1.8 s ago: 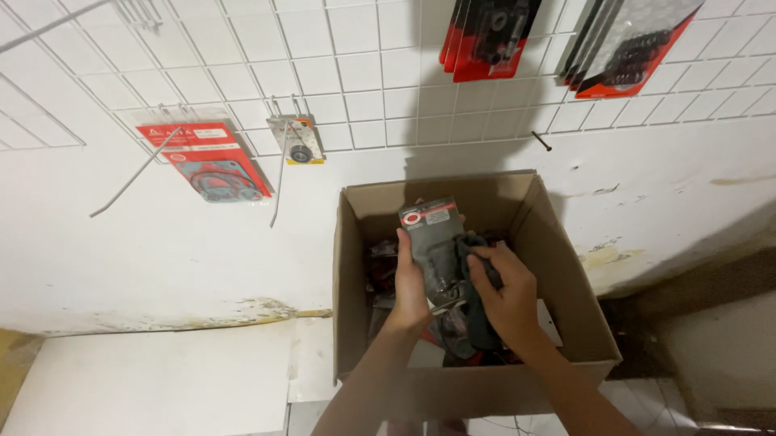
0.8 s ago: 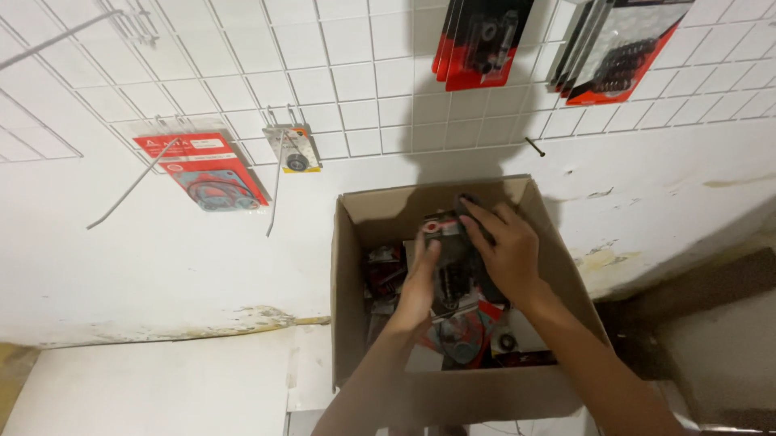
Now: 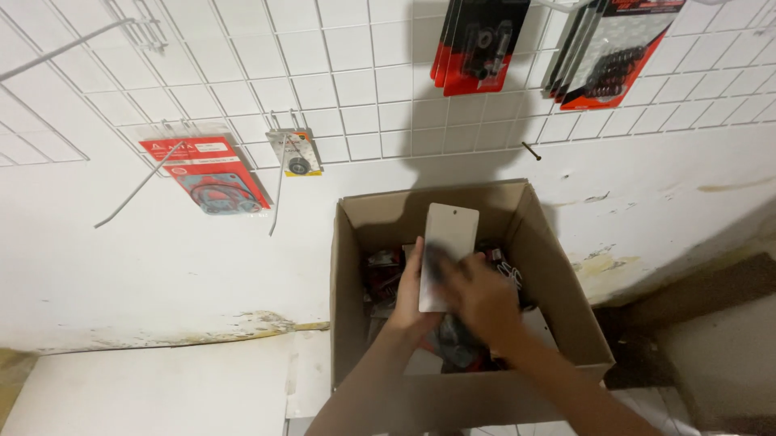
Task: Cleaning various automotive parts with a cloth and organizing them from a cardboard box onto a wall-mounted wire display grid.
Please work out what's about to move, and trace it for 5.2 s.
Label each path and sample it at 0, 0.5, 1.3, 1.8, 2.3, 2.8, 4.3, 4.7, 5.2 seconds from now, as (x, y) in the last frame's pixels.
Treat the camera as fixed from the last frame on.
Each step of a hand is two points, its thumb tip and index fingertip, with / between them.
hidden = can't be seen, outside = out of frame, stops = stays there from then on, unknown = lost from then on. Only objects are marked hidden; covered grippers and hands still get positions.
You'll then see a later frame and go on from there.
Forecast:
grey blister pack of black springs: (447, 254) (439, 256) (458, 252) (452, 254) (442, 251) (445, 254) (459, 273) (460, 260) (448, 251)
grey and yellow cloth: (446, 291) (456, 260) (426, 277) (424, 292) (441, 296) (435, 308) (461, 242) (481, 237) (485, 271)
left hand: (421, 233)/(447, 245) (417, 242)/(450, 243) (433, 245)/(459, 241) (439, 245)/(460, 235) (423, 260)/(441, 248) (426, 251)/(440, 237) (479, 285)/(468, 254) (466, 269)/(446, 227) (451, 258)/(427, 221)
right hand: (443, 283)/(441, 258) (450, 278)/(450, 257) (419, 294)/(432, 288) (415, 316)/(411, 298) (432, 303)/(434, 293) (415, 317)/(440, 270) (457, 258)/(462, 248) (475, 229)/(492, 215) (474, 239)/(465, 226)

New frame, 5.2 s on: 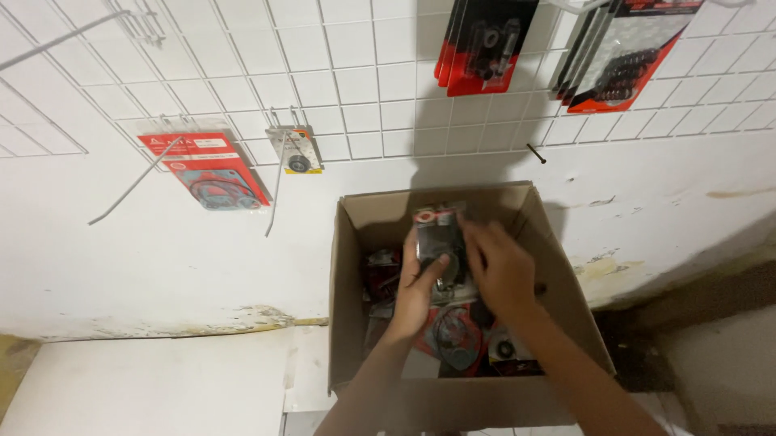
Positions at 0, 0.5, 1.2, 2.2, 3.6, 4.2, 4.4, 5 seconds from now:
grey blister pack of black springs: (444, 252) (435, 251) (416, 250) (443, 261) (404, 241) (420, 247) (438, 253) (536, 199)
grey and yellow cloth: (480, 272) (477, 285) (439, 321) (465, 241) (465, 266) (560, 249) stops
left hand: (446, 259)/(423, 221) (437, 249)/(409, 217) (376, 243)/(439, 230) (433, 226)/(435, 237) (360, 233)/(395, 227) (382, 233)/(415, 232) (401, 233)/(436, 239) (510, 184)/(490, 163)
right hand: (470, 239)/(461, 226) (466, 253)/(458, 232) (433, 315)/(428, 293) (445, 230)/(445, 221) (461, 259)/(460, 251) (606, 237)/(618, 221) (579, 244)/(590, 206) (583, 198)/(569, 188)

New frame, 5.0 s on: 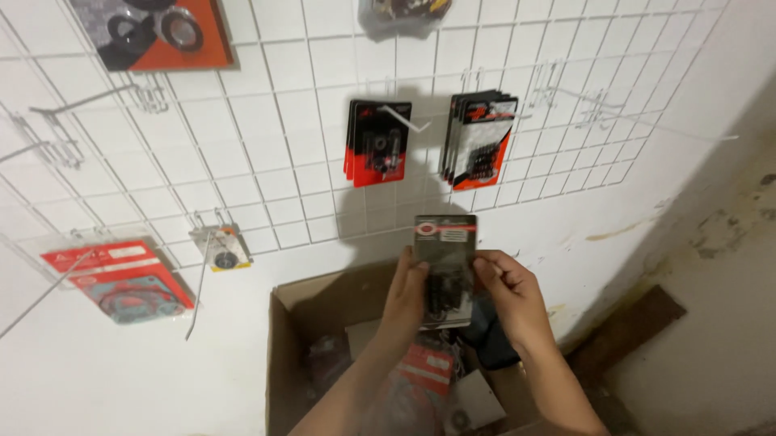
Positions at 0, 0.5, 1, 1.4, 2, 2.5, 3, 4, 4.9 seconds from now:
grey blister pack of black springs: (445, 271) (525, 174) (521, 136) (521, 130) (512, 131) (490, 123) (452, 212) stops
grey and yellow cloth: (491, 329) (491, 329) (491, 329) (491, 329) (491, 329) (491, 329) (491, 329) (432, 315) (416, 354)
red gasket pack: (415, 385) (415, 385) (415, 385) (415, 385) (415, 385) (415, 385) (415, 385) (396, 366) (348, 383)
left hand: (421, 262)/(406, 245) (492, 189)/(487, 179) (489, 160)/(486, 153) (488, 158)/(486, 151) (478, 159)/(477, 154) (467, 148)/(464, 144) (445, 174)/(437, 166) (389, 350)/(384, 332) outside
right hand: (480, 265)/(469, 258) (549, 183)/(558, 165) (541, 154)/(558, 130) (536, 149)/(554, 127) (527, 150)/(542, 133) (507, 139)/(516, 123) (467, 242)/(484, 201) (436, 299)/(425, 277) (411, 339)/(419, 321)

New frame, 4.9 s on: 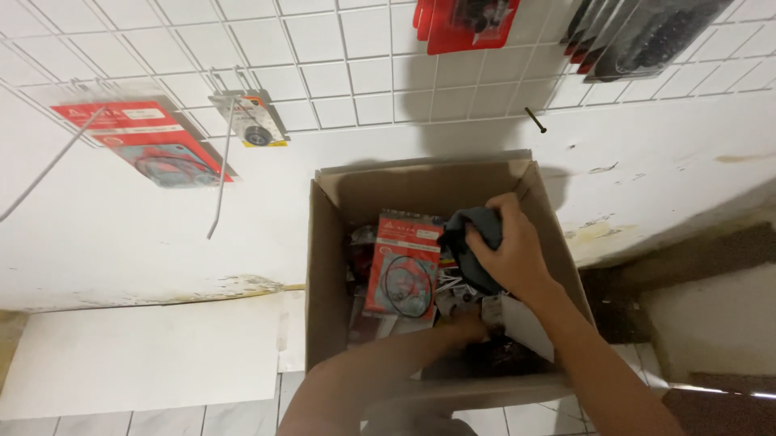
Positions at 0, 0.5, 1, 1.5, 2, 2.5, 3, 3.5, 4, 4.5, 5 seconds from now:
grey and yellow cloth: (475, 246) (534, 213) (440, 270) (460, 256) (458, 237) (484, 263) (440, 284) (444, 266) (431, 272) (438, 246) (418, 259)
small white and yellow bearing pack: (491, 315) (459, 271) (434, 282) (397, 298) (398, 345) (385, 310) (412, 292) (403, 333) (414, 315) (417, 327) (408, 316)
left hand: (489, 334)/(478, 318) (455, 258)/(468, 246) (430, 210)/(450, 228) (411, 227)/(435, 241) (442, 223)/(445, 231) (372, 225)/(414, 230) (430, 223)/(439, 239) (396, 234)/(447, 249) (413, 246)/(432, 245) (418, 253)/(448, 254) (413, 245)/(445, 241)
right hand: (474, 229)/(488, 211) (543, 193)/(572, 161) (430, 254)/(431, 227) (443, 284)/(405, 268) (472, 235)/(439, 211) (503, 262)/(498, 238) (479, 240)/(464, 211) (468, 287)/(448, 245) (455, 289)/(413, 259) (470, 262)/(438, 228) (453, 280)/(414, 252)

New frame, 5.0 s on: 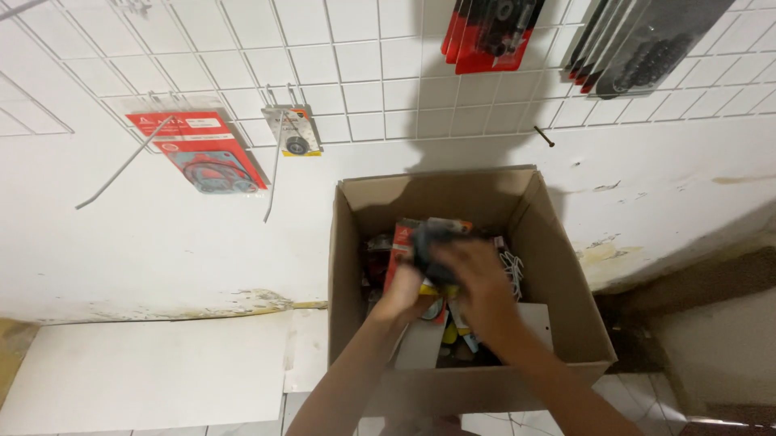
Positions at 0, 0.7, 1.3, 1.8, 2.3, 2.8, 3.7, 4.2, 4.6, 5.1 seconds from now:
grey and yellow cloth: (438, 252) (447, 246) (432, 292) (434, 253) (432, 267) (434, 233) (438, 232) (442, 232) (427, 290) (430, 266)
small white and yellow bearing pack: (443, 258) (426, 251) (416, 241) (431, 245) (437, 245) (445, 270) (440, 264) (437, 263) (422, 241) (427, 242)
left hand: (432, 245)/(460, 245) (408, 228)/(438, 212) (390, 230)/(406, 203) (410, 226)/(429, 206) (405, 227)/(441, 213) (435, 238)/(453, 238) (437, 204)/(431, 220) (410, 218)/(432, 218) (389, 224)/(420, 202) (397, 221)/(427, 204)
right hand: (468, 278)/(434, 248) (470, 280)/(457, 237) (450, 317)/(437, 278) (456, 281)/(434, 246) (466, 278)/(430, 263) (470, 246)/(438, 220) (466, 266)/(444, 222) (473, 247)/(442, 219) (448, 323)/(427, 286) (458, 294)/(427, 254)

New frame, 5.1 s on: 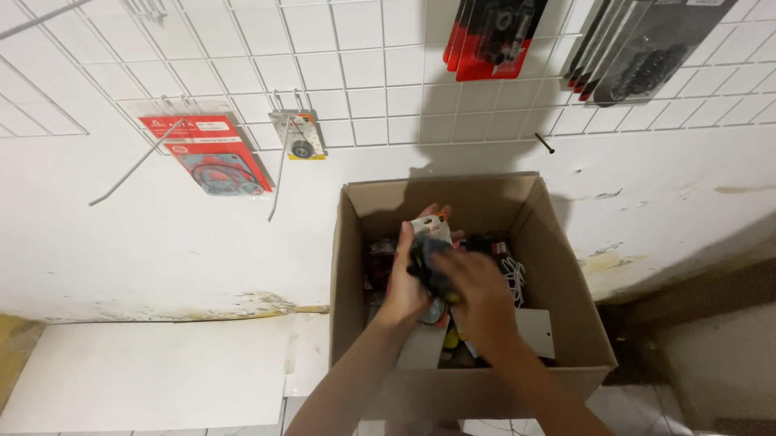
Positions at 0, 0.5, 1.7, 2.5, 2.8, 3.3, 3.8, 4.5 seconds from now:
grey and yellow cloth: (434, 266) (441, 246) (442, 249) (430, 288) (429, 253) (442, 267) (446, 247) (444, 265)
small white and yellow bearing pack: (432, 242) (440, 267) (436, 262) (420, 239) (432, 239) (440, 247) (437, 263) (446, 230)
left hand: (402, 221)/(432, 205) (410, 221)/(435, 206) (408, 218)/(429, 200) (390, 226)/(416, 202) (404, 223)/(436, 203) (418, 204)/(456, 205) (404, 219)/(440, 205) (423, 234)/(467, 231)
right hand: (462, 294)/(431, 254) (469, 272)/(444, 234) (476, 274)/(440, 241) (450, 316)/(432, 275) (453, 281)/(426, 241) (463, 286)/(435, 243) (468, 273)/(455, 237) (454, 302)/(447, 251)

